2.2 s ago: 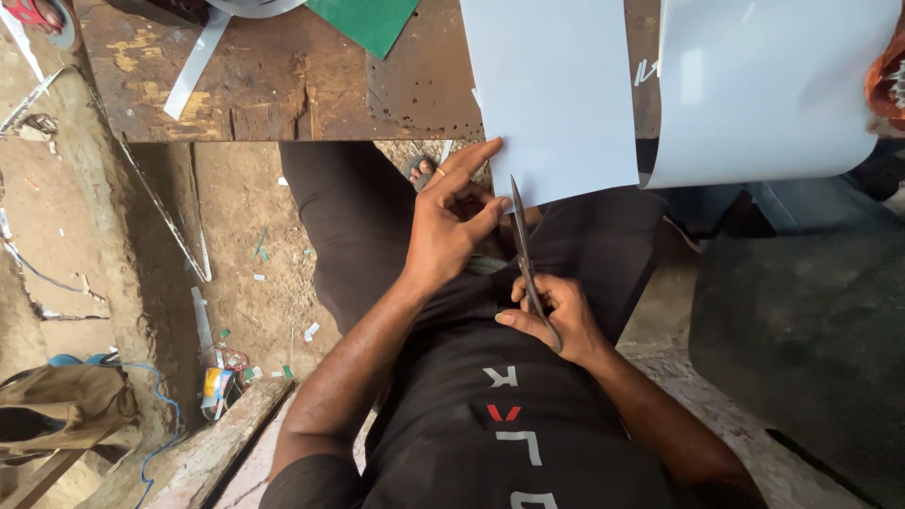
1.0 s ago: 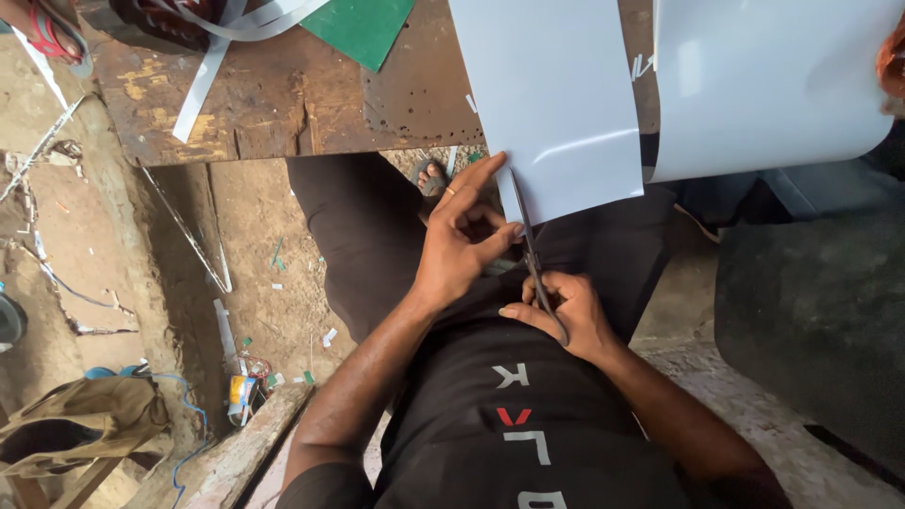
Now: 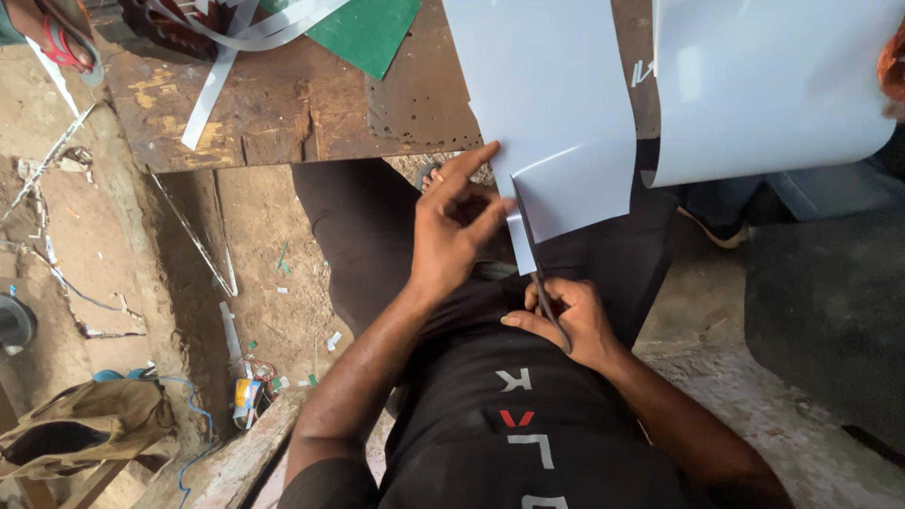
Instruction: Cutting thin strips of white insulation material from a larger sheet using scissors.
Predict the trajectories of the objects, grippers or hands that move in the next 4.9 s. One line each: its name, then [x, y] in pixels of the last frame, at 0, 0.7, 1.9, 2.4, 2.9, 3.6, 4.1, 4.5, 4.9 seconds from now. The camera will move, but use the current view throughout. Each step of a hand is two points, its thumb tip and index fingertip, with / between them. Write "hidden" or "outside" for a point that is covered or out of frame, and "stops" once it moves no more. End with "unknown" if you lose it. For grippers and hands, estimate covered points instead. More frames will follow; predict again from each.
large metal scissors: [536, 269] [535, 258] [535, 246] [531, 231] [533, 228] [527, 216] [524, 193] [526, 198] [522, 205]
white insulation sheet: [544, 102] [544, 99] [550, 92] [551, 92] [567, 83] [567, 82] [566, 79] [577, 82] [563, 81]
thin white insulation strip: [516, 230] [522, 234] [523, 233] [524, 227] [526, 230] [519, 223] [516, 199] stops
left hand: [514, 211]/[498, 148] [514, 220]/[497, 145] [505, 175]/[492, 102] [510, 185]/[491, 106] [508, 167]/[484, 74] [500, 146]/[477, 67] [505, 171]/[476, 72] stops
right hand: [510, 321]/[533, 316] [508, 314]/[533, 308] [503, 307]/[529, 301] [503, 292]/[528, 285] [503, 289]/[524, 279] [495, 283]/[524, 273] [496, 269]/[517, 250] [499, 270]/[508, 241] [494, 278]/[510, 259]

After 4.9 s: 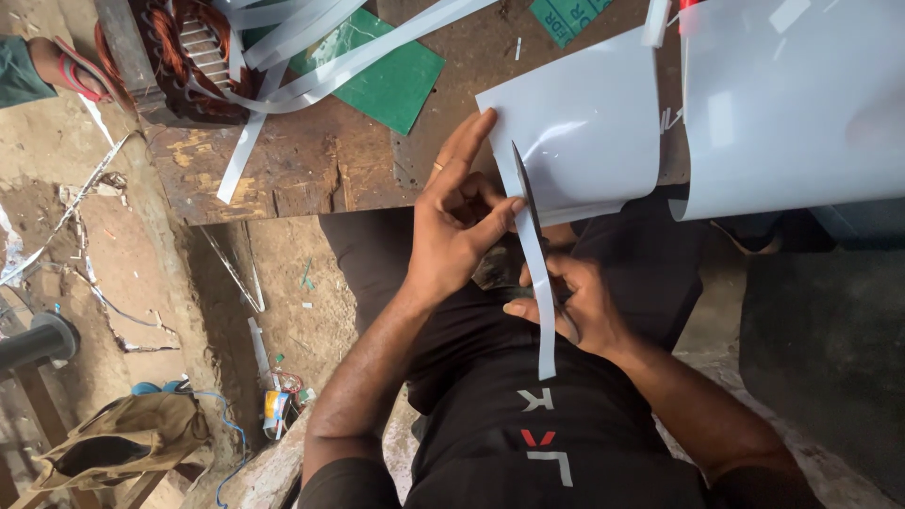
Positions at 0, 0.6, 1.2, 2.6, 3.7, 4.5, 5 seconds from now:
large metal scissors: [540, 238] [538, 237] [538, 226] [579, 163] [534, 260] stops
white insulation sheet: [580, 127] [578, 129] [587, 135] [574, 92] stops
thin white insulation strip: [530, 243] [529, 237] [534, 241] [516, 57] [429, 99] [440, 102] [439, 102]
left hand: [520, 209]/[491, 117] [519, 213]/[489, 122] [529, 229]/[496, 132] [508, 139]/[370, 0] [494, 214]/[466, 138] stops
right hand: [513, 311]/[529, 291] [511, 305]/[536, 294] [510, 298]/[528, 276] [493, 163]/[518, 143] [516, 334]/[528, 315] [516, 323]/[541, 317] [514, 332]/[529, 308]

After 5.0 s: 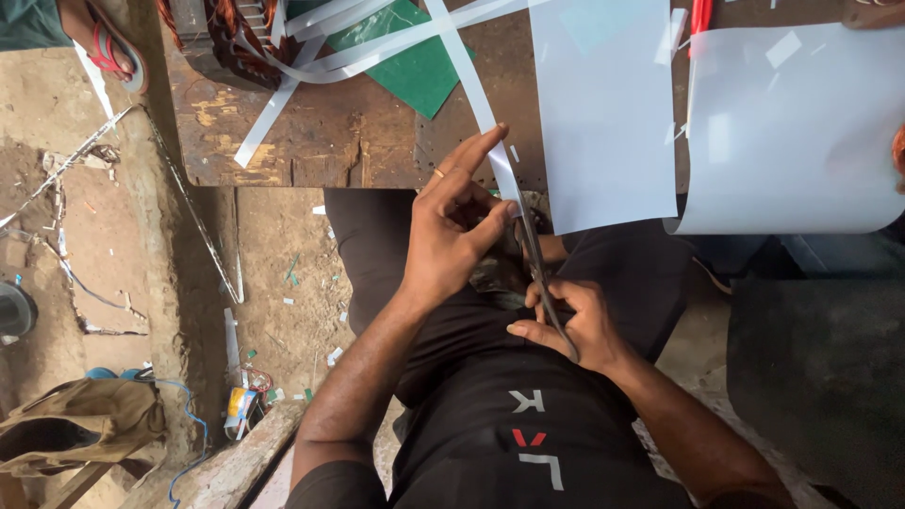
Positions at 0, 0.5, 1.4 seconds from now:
left hand: [512, 213]/[499, 133] [516, 217]/[502, 134] [531, 249]/[513, 147]
right hand: [516, 331]/[531, 311] [520, 324]/[540, 311] [519, 312]/[541, 303]

